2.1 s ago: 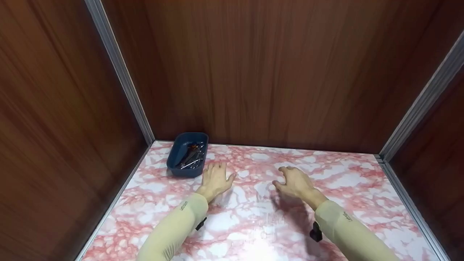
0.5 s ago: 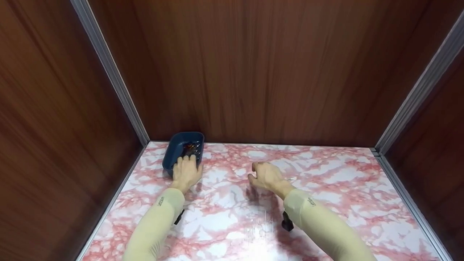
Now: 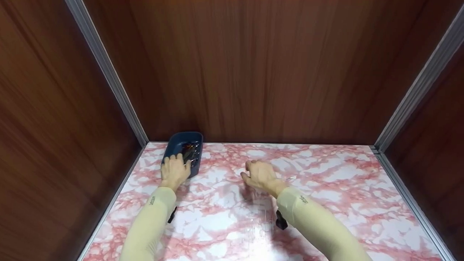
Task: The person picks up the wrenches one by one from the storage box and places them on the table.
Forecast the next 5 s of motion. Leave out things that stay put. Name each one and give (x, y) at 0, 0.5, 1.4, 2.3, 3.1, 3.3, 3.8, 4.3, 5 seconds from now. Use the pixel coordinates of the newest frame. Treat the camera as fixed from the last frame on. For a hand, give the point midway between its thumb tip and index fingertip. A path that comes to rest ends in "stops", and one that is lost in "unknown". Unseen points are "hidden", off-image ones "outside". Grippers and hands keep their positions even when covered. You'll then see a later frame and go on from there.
dark blue plastic storage box: (183, 152) (183, 152) (183, 152) (183, 152) (187, 155) (188, 156) (193, 160) (197, 162) (205, 166)
left hand: (189, 157) (181, 157) (168, 158) (167, 162) (171, 164) (173, 165) (179, 170) (183, 173) (189, 178)
right hand: (249, 169) (240, 171) (227, 169) (221, 162) (219, 161) (217, 161) (215, 163) (220, 165) (227, 172)

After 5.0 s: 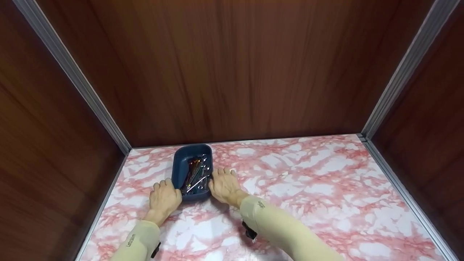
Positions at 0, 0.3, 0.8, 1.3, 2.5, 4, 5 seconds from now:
dark blue plastic storage box: (193, 172) (195, 173) (205, 175) (214, 177) (237, 179) (255, 186) (259, 188)
red combination wrench: hidden hidden (201, 177) (209, 179) (231, 182) (248, 188) (249, 191)
left hand: (177, 185) (182, 186) (191, 187) (199, 188) (222, 190) (239, 195) (241, 196)
right hand: (217, 175) (221, 176) (231, 178) (240, 179) (265, 184) (284, 193) (278, 178)

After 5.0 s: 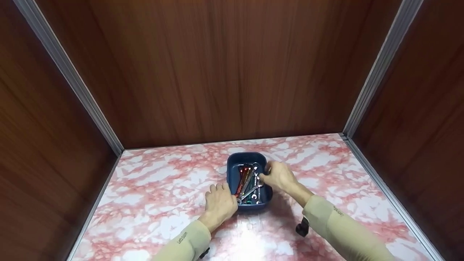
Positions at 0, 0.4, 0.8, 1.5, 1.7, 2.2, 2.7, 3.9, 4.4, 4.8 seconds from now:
large silver combination wrench: (249, 183) (249, 183) (249, 183) (249, 183) (249, 183) (246, 184) (245, 183) (246, 174) (253, 169) (262, 166)
right hand: (267, 172) (261, 165) (258, 164) (251, 170) (250, 171) (248, 173) (250, 176) (249, 169) (254, 163) (262, 158)

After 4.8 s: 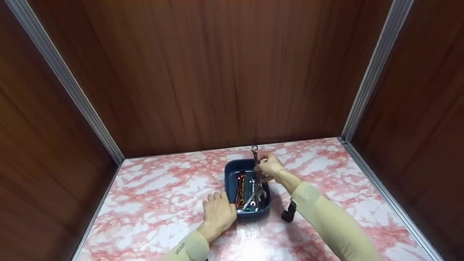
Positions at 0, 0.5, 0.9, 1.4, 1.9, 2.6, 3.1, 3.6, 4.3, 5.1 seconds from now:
large silver combination wrench: (258, 172) (268, 171) (276, 172) (285, 177) (287, 184) (286, 188) (284, 191) (285, 189) (284, 190) (279, 187)
right hand: (259, 164) (271, 162) (278, 163) (286, 169) (290, 177) (290, 182) (289, 185) (292, 185) (294, 185) (289, 178)

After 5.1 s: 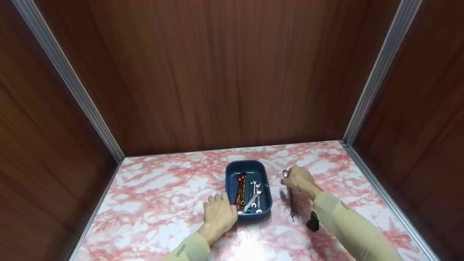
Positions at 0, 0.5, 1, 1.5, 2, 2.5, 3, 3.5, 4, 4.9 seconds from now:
right hand: (290, 180) (286, 176) (279, 172) (272, 169) (264, 167) (260, 166) (256, 168) (252, 171) (247, 175) (247, 182)

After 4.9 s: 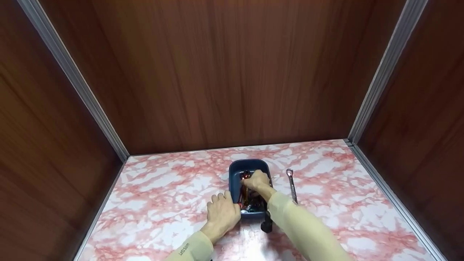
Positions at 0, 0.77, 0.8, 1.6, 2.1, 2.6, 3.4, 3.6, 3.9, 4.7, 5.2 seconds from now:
red combination wrench: (241, 192) (243, 193) (242, 193) (244, 192) (246, 191) (247, 191) (248, 189) (248, 188) (250, 183) (258, 174) (264, 172)
right hand: (250, 181) (248, 181) (249, 181) (248, 182) (250, 182) (250, 183) (251, 180) (251, 179) (251, 177) (259, 167) (267, 164)

